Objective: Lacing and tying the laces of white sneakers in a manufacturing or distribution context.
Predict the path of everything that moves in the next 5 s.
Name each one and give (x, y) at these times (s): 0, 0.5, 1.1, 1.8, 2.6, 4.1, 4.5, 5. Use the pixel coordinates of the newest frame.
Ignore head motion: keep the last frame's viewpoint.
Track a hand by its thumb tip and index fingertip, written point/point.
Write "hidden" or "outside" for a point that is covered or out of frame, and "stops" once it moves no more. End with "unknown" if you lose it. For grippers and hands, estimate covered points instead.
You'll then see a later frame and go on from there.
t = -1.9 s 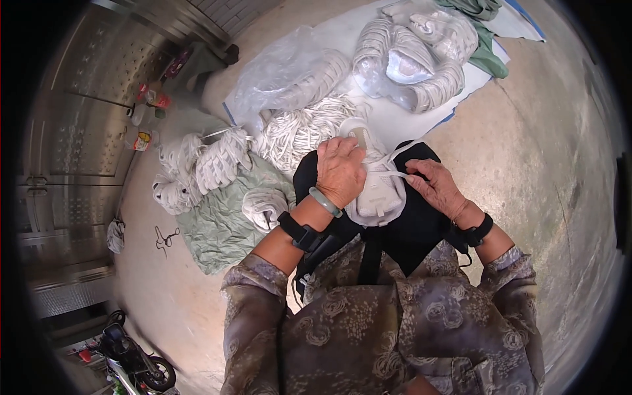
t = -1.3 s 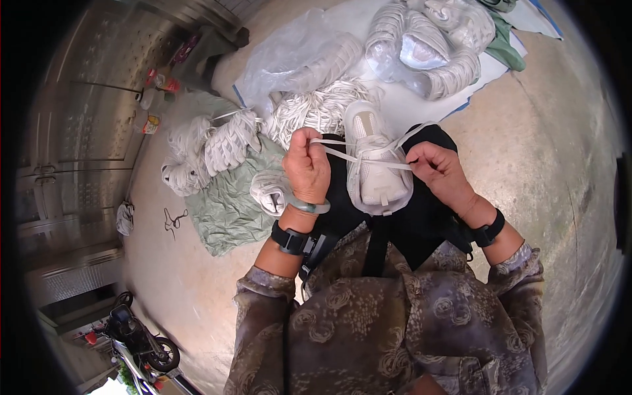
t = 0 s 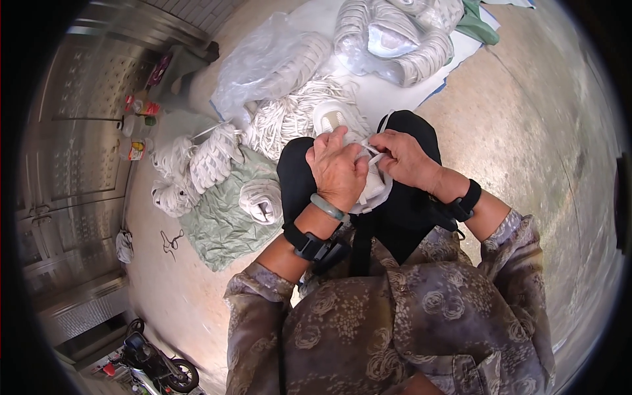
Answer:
flat white shoelace: (371, 153) (370, 154) (352, 153) (357, 153) (355, 153) (353, 155) (350, 146) (358, 144)
left hand: (362, 161)/(358, 151) (348, 166)/(345, 162) (249, 227)/(245, 226) (342, 177)/(333, 183) (339, 182)/(338, 178) (328, 226)/(312, 204) (335, 196)/(326, 167) (346, 173)/(340, 155)
right hand: (382, 159)/(372, 148) (383, 165)/(378, 142) (376, 166)/(379, 136) (382, 124)/(380, 128) (370, 134)/(370, 138) (379, 163)/(390, 161) (371, 166)/(390, 167) (373, 165)/(392, 165)

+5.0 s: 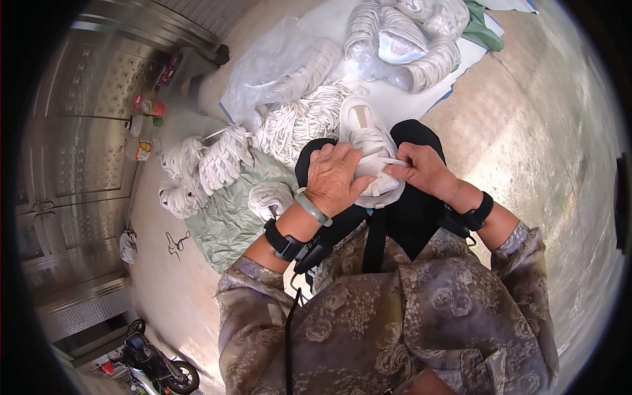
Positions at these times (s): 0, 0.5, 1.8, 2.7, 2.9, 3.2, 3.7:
white sneaker upper: (371, 153) (373, 156) (371, 159) (370, 157) (365, 159) (362, 159) (356, 160)
left hand: (361, 177)/(356, 158) (350, 157)/(353, 153) (232, 247)/(234, 254) (331, 148)/(336, 153) (335, 161)/(338, 163) (334, 153)/(336, 154) (334, 154)/(334, 155)
right hand: (387, 169)/(405, 169) (413, 151)/(419, 155) (547, 187)/(546, 192) (406, 131)/(399, 144) (407, 139)/(402, 149) (399, 139)/(398, 141) (387, 143)/(391, 141)

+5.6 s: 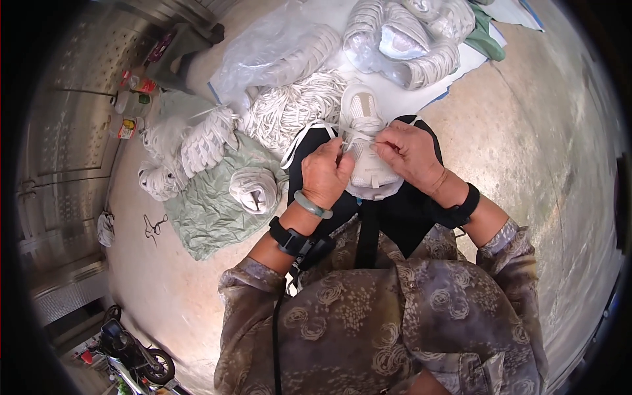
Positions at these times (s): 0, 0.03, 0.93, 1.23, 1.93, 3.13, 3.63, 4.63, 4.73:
white sneaker upper: (366, 141) (366, 141) (366, 147) (355, 145) (351, 148) (360, 149) (364, 149) (373, 146) (373, 145)
flat white shoelace: (362, 130) (360, 131) (399, 142) (388, 133) (386, 140) (375, 135) (374, 134) (376, 140) (377, 138)
left hand: (350, 156)/(342, 142) (349, 155)/(342, 143) (391, 148)/(387, 138) (400, 156)/(398, 158) (367, 162)/(368, 159) (355, 158)/(355, 152) (354, 160)/(354, 156) (362, 139)/(359, 132) (360, 141)/(360, 134)
right hand: (380, 146)/(390, 149) (374, 151)/(382, 151) (434, 174)/(435, 167) (426, 172)/(426, 163) (401, 178)/(402, 171) (387, 172)/(401, 159) (389, 168)/(405, 158) (438, 158)/(439, 154) (435, 159)/(436, 152)

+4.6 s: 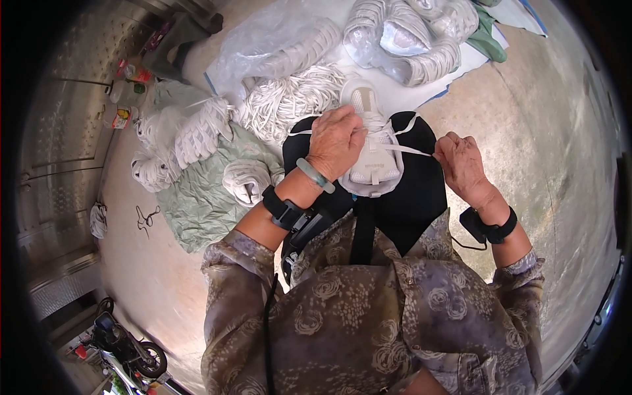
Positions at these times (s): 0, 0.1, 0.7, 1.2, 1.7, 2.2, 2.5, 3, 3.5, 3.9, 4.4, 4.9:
flat white shoelace: (375, 135) (376, 134) (372, 130) (368, 132) (365, 134) (372, 132) (375, 132) (375, 133) (372, 128) (370, 128) (371, 130) (391, 141)
left hand: (361, 134)/(358, 127) (359, 136)/(358, 128) (357, 131)/(364, 121) (309, 114)/(315, 104) (345, 134)/(345, 125) (353, 155)/(360, 143) (350, 155)/(358, 148) (353, 162)/(347, 158) (355, 140)/(348, 135) (354, 134)/(345, 133) (339, 140)/(333, 139) (382, 138)/(379, 136)
right hand: (437, 156)/(438, 152) (434, 157)/(436, 151) (388, 146)/(389, 142) (514, 166)/(513, 164) (520, 202)/(520, 197) (444, 177)/(444, 159) (413, 168)/(405, 148) (396, 156)/(400, 149) (384, 140)/(401, 144) (383, 128)/(387, 134) (409, 152)/(425, 171) (383, 164)/(398, 137)

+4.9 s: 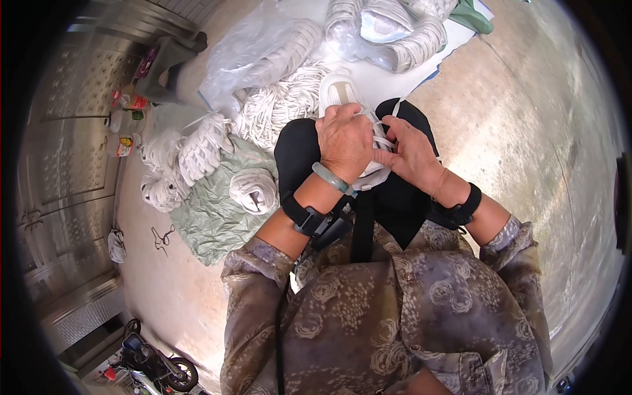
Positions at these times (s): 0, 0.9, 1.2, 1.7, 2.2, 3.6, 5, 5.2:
flat white shoelace: (378, 131) (389, 129) (354, 129) (355, 126) (356, 126) (356, 130) (362, 127) (360, 126)
left hand: (369, 129)/(366, 129) (376, 131)/(371, 124) (239, 208)/(235, 199) (284, 162)/(279, 157) (338, 142)/(325, 147) (288, 195)/(277, 203) (345, 152)/(341, 142) (348, 159)/(344, 142)
right hand: (373, 155)/(385, 127) (390, 140)/(380, 122) (386, 147)/(390, 113) (386, 119)/(381, 112) (384, 110)/(380, 119) (379, 113)/(376, 113) (583, 67)/(575, 54) (479, 89)/(470, 86)

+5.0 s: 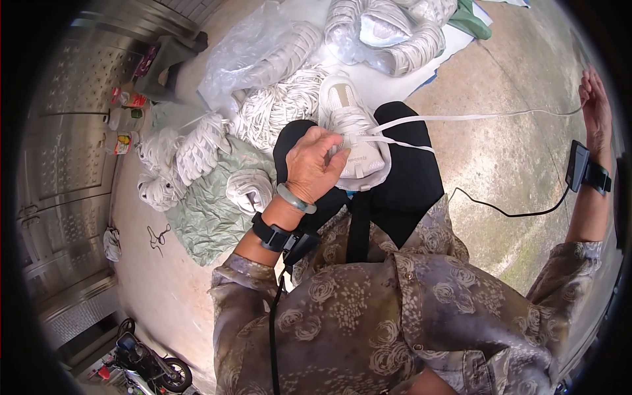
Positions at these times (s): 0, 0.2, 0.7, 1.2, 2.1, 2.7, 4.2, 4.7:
left hand: (342, 152)/(339, 143) (345, 159)/(342, 142) (344, 155)/(345, 143) (347, 153)/(347, 145) (342, 146)/(344, 140) (343, 150)/(344, 140) (290, 173)/(285, 153) (212, 177)/(213, 171)
right hand: (579, 70)/(571, 57) (475, 92)/(467, 89) (374, 148)/(375, 144) (373, 145)/(374, 141) (363, 142)/(364, 139) (366, 141)/(367, 135) (394, 96)/(387, 99) (379, 141)/(385, 131)

